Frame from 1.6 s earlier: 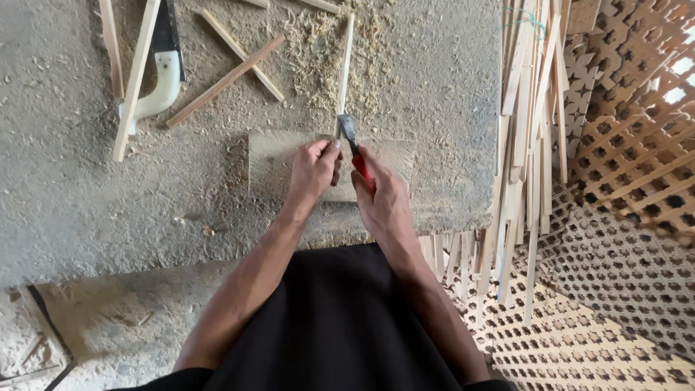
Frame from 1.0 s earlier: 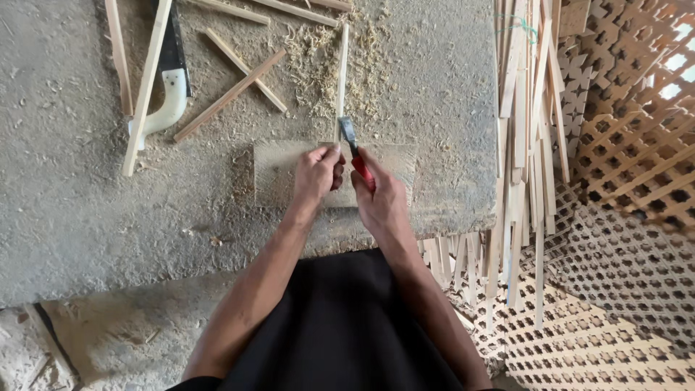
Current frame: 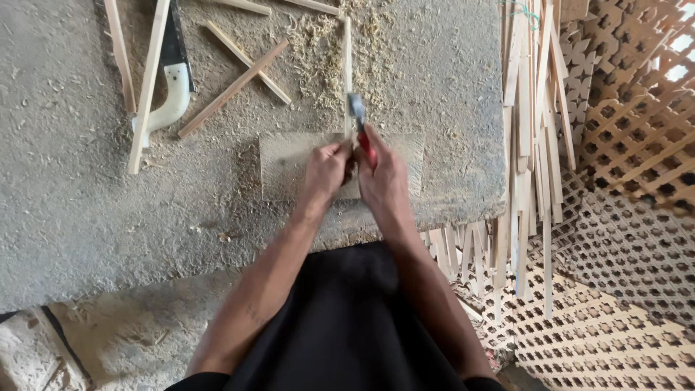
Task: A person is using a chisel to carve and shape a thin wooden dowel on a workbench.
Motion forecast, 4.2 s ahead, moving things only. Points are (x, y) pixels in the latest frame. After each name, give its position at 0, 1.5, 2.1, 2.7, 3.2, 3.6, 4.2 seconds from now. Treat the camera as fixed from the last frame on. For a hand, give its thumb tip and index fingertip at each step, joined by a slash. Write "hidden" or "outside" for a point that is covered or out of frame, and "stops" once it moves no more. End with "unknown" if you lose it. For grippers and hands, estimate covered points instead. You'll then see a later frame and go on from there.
red-handled chisel: (362, 131) (359, 146) (359, 153) (366, 126) (404, 200) (411, 203) (417, 168)
thin pale wooden dowel: (347, 81) (345, 83) (344, 83) (346, 86) (351, 94) (351, 94) (320, 117)
left hand: (348, 144)/(356, 162) (342, 135)/(350, 154) (341, 134)/(352, 151) (346, 141)/(357, 156) (345, 157)/(340, 177) (322, 87)/(348, 89) (334, 124)/(325, 124)
right hand: (359, 152)/(362, 129) (356, 168)/(361, 144) (358, 177)/(360, 153) (363, 141)/(361, 118) (400, 220)/(405, 194) (411, 223)/(417, 195) (409, 198)/(421, 163)

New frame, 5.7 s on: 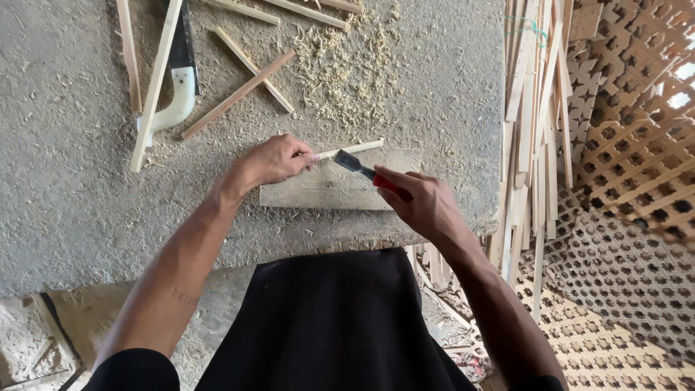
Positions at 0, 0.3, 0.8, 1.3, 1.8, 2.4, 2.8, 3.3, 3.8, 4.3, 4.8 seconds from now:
red-handled chisel: (376, 177) (375, 165) (370, 166) (389, 185) (379, 189) (360, 179) (360, 167) (360, 165) (364, 164) (362, 162) (358, 171)
thin pale wooden dowel: (320, 156) (317, 150) (316, 149) (330, 170) (324, 175) (344, 163) (344, 155) stops
left hand: (309, 161)/(307, 176) (315, 159)/(304, 178) (313, 154)/(305, 174) (331, 178)/(326, 194) (322, 180)/(324, 192) (348, 177)/(351, 175) (343, 164)/(338, 146) (342, 157)/(340, 143) (345, 156)/(343, 140) (339, 159)/(340, 141) (337, 161)/(338, 141)
right hand: (380, 192)/(374, 171) (378, 180)/(372, 161) (377, 176)/(374, 162) (397, 210)/(394, 180) (386, 210)/(382, 187) (366, 196)/(369, 174) (362, 197)/(371, 173) (361, 188)/(362, 165) (368, 183)/(368, 160) (366, 186)/(366, 161) (360, 196)/(357, 168)

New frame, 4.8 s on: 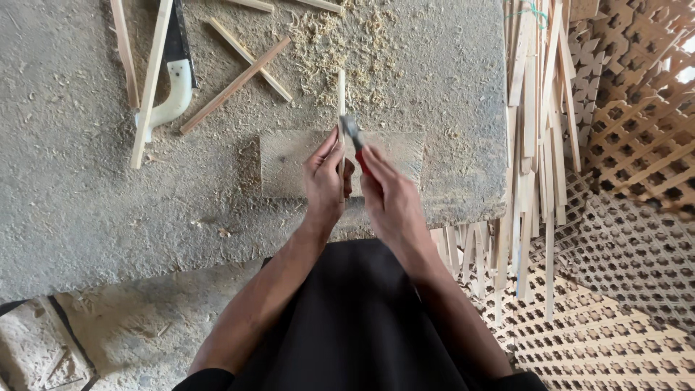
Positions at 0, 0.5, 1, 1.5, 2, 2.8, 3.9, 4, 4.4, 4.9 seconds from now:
red-handled chisel: (358, 152) (358, 147) (350, 147) (347, 146) (351, 138) (351, 145) (348, 143) (348, 147) (346, 145) (348, 124)
right hand: (361, 178)/(358, 150) (363, 173)/(360, 146) (354, 174)/(352, 147) (353, 174)/(348, 146) (353, 167)/(350, 135) (355, 170)/(354, 144) (351, 170)/(350, 144) (352, 174)/(351, 148) (350, 175)/(348, 146) (350, 153)/(345, 124)

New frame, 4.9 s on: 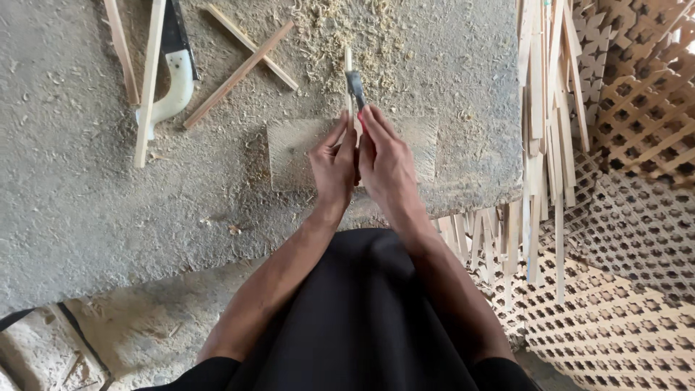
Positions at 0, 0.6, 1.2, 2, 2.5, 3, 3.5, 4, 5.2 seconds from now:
red-handled chisel: (362, 110) (367, 124) (368, 127) (364, 118) (365, 117) (365, 115) (367, 109) (369, 103) (356, 112)
right hand: (365, 140)/(359, 110) (371, 154)/(369, 126) (373, 154)/(370, 126) (370, 148)/(367, 119) (370, 145)/(368, 115) (370, 143)/(366, 114) (373, 138)/(369, 109) (373, 129)/(369, 101) (356, 133)/(356, 105)

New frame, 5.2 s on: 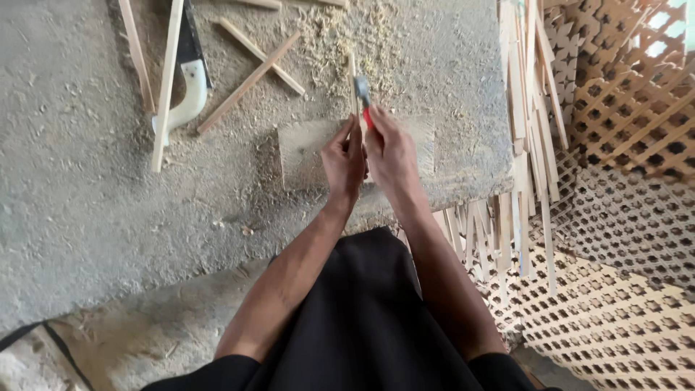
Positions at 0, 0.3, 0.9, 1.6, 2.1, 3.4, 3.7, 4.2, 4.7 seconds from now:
red-handled chisel: (366, 111) (366, 111) (378, 112) (386, 110) (382, 87) (382, 90) (381, 77) (382, 96) (381, 101)
thin pale wooden dowel: (356, 116) (357, 117) (367, 114) stops
left hand: (353, 120)/(356, 113) (354, 122)/(355, 111) (366, 124)/(364, 115) (366, 124)/(364, 115) (370, 126)/(366, 115) (373, 123)/(366, 111) (374, 125)/(369, 114) (372, 123)/(367, 113) (369, 123)/(368, 113)
right hand: (367, 129)/(364, 104) (366, 131)/(363, 106) (385, 137)/(378, 112) (392, 133)/(384, 109) (386, 112)/(378, 87) (388, 117)/(382, 90) (389, 101)/(382, 78) (388, 122)/(382, 99) (387, 126)/(381, 101)

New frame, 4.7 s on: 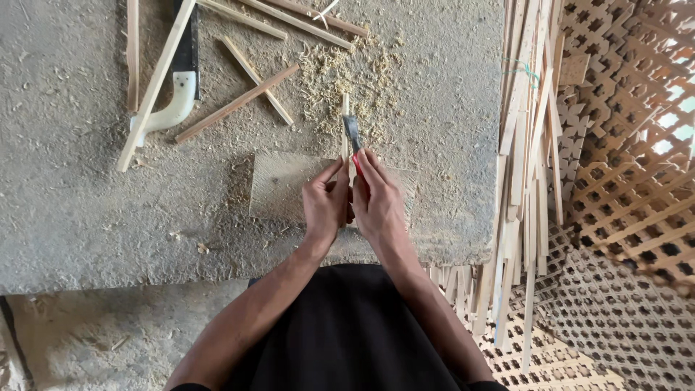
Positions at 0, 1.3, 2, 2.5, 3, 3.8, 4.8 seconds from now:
red-handled chisel: (356, 152) (358, 145) (357, 140) (361, 143) (365, 165) stops
left hand: (343, 170)/(346, 158) (343, 169)/(343, 156) (346, 169)/(344, 156) (346, 170)/(346, 158) (346, 175)/(340, 161) (349, 174)/(343, 162) (338, 195)/(352, 167)
right hand: (357, 178)/(357, 152) (361, 172)/(359, 145) (356, 168)/(354, 139) (360, 171)/(357, 145) (367, 193)/(367, 158) (389, 213)/(360, 168) (370, 197)/(372, 160)

